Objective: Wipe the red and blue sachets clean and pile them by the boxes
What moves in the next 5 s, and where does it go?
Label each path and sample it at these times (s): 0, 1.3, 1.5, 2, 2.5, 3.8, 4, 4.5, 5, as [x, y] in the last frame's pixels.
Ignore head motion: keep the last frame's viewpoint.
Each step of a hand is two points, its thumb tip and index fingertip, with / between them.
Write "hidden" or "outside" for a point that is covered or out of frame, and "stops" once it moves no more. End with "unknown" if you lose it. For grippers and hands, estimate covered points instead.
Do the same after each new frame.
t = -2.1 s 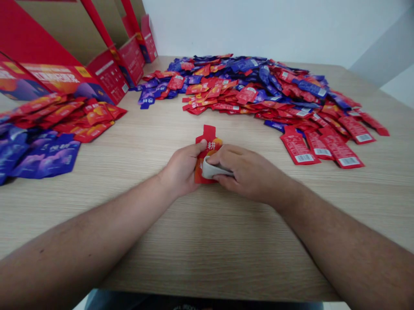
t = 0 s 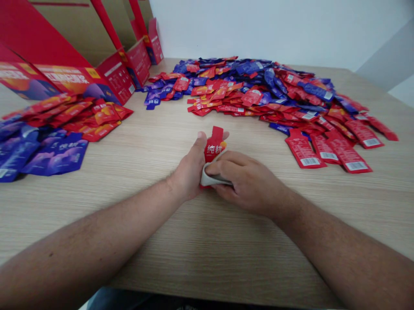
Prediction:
white wiping cloth: [211, 176] [227, 148] [209, 178] [236, 142] [217, 175] [227, 148] [232, 150] [236, 150] [244, 144]
red sachet: [213, 152] [213, 175] [210, 160] [216, 179] [205, 158] [208, 157] [208, 157] [208, 156] [212, 162]
left hand: [204, 128]/[230, 136] [207, 132]/[235, 155] [207, 133]/[234, 144] [224, 143]/[235, 161] [206, 137]/[217, 133] [202, 133]/[216, 125] [201, 134]/[215, 125] [201, 131]/[215, 124] [208, 136]/[213, 138]
right hand: [217, 181]/[205, 177] [226, 159]/[221, 147] [214, 185]/[203, 179] [230, 153]/[226, 141] [219, 181]/[212, 173] [227, 156]/[224, 135] [228, 152]/[231, 140] [231, 155]/[230, 144] [236, 147]/[237, 137]

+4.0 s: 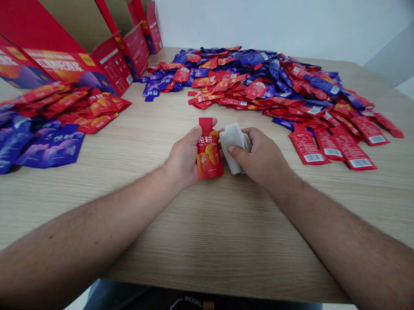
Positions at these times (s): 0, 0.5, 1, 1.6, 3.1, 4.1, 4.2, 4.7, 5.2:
white wiping cloth: [234, 145] [238, 145] [246, 138] [229, 150] [228, 153] [217, 157] [220, 154] [211, 175] [214, 167]
red sachet: [209, 152] [209, 150] [213, 156] [209, 163] [207, 165] [211, 180] [213, 176] [206, 158] [212, 182]
left hand: [202, 127]/[217, 118] [203, 125]/[217, 117] [209, 130]/[215, 132] [216, 130]/[224, 139] [215, 143]/[224, 137] [218, 141]/[226, 140] [215, 143]/[224, 139] [214, 141]/[224, 138] [216, 142]/[229, 138]
right hand: [230, 147]/[233, 134] [233, 149]/[232, 138] [239, 142]/[240, 131] [228, 155]/[230, 145] [223, 157]/[226, 146] [222, 167]/[214, 150] [223, 163]/[217, 145] [218, 177]/[211, 162] [216, 185]/[207, 172]

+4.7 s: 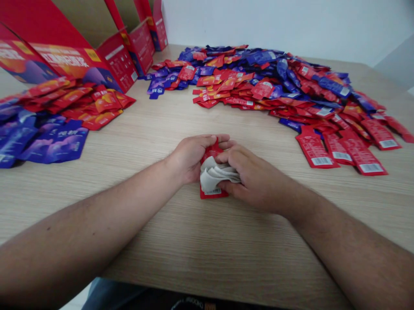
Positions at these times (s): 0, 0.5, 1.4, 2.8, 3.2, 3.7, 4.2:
white wiping cloth: [215, 175] [219, 167] [221, 180] [227, 153] [218, 166] [228, 150] [225, 149]
red sachet: [210, 158] [214, 182] [211, 163] [218, 175] [217, 185] [220, 171] [225, 178]
left hand: [219, 140]/[230, 138] [221, 142]/[234, 138] [220, 142]/[232, 139] [224, 142]/[238, 139] [224, 142]/[239, 138] [216, 132]/[232, 133] [217, 132]/[236, 134]
right hand: [222, 177]/[216, 162] [220, 186]/[211, 173] [228, 192]/[216, 184] [230, 165]/[222, 150] [227, 168]/[220, 152] [229, 158]/[229, 145] [228, 157]/[227, 141]

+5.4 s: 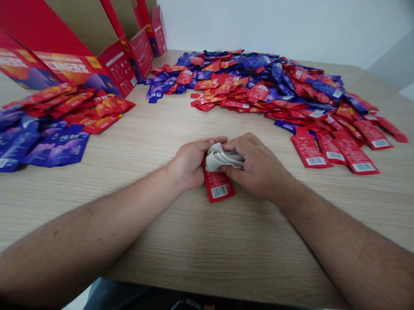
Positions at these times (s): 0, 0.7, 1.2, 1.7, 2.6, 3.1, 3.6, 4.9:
white wiping cloth: [222, 158] [228, 180] [227, 182] [226, 181] [211, 188] [210, 189] [217, 218] [238, 136]
red sachet: [218, 179] [150, 127] [97, 109] [29, 86] [37, 86] stops
red sachet: [309, 150] [309, 150] [309, 150] [309, 150] [316, 154] [288, 164] [234, 163] [221, 156]
left hand: [218, 145]/[229, 138] [134, 90]/[146, 85] unknown
right hand: [226, 168]/[220, 152] [232, 188]/[225, 177] [229, 189]/[224, 179] [229, 189]/[220, 176] [220, 197]/[204, 171] [219, 199]/[203, 180] [228, 228]/[207, 208] [236, 144]/[239, 129]

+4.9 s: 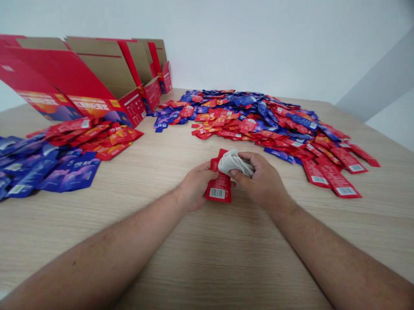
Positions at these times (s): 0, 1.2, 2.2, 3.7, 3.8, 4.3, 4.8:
white wiping cloth: [234, 164] [217, 186] [218, 183] [219, 182] [220, 179] [221, 177] [223, 175]
left hand: [222, 177]/[228, 165] [211, 161]/[223, 172] unknown
right hand: [232, 171]/[234, 157] [225, 187]/[219, 172] [225, 186]/[221, 171] stops

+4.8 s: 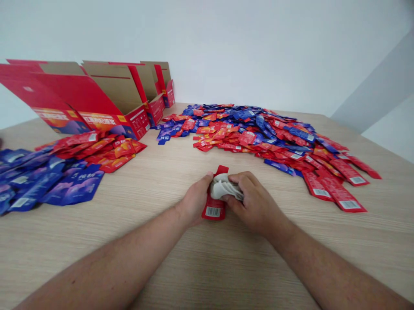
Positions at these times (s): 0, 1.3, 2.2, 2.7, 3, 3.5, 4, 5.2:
white wiping cloth: [224, 188] [232, 182] [232, 180] [240, 172] [242, 170] [245, 171] [235, 172] [229, 186]
left hand: [213, 175]/[226, 182] [217, 172]/[234, 190] [217, 168]/[233, 194] [217, 169]/[237, 191] [216, 167]/[238, 186] [214, 167]/[237, 182] [216, 165]/[233, 187] [216, 167]/[228, 183]
right hand: [227, 197]/[224, 182] [232, 189]/[232, 175] [233, 186]/[234, 173] [237, 180]/[239, 169] [240, 177]/[242, 166] [243, 179]/[247, 166] [233, 179]/[235, 168] [229, 194]/[229, 180]

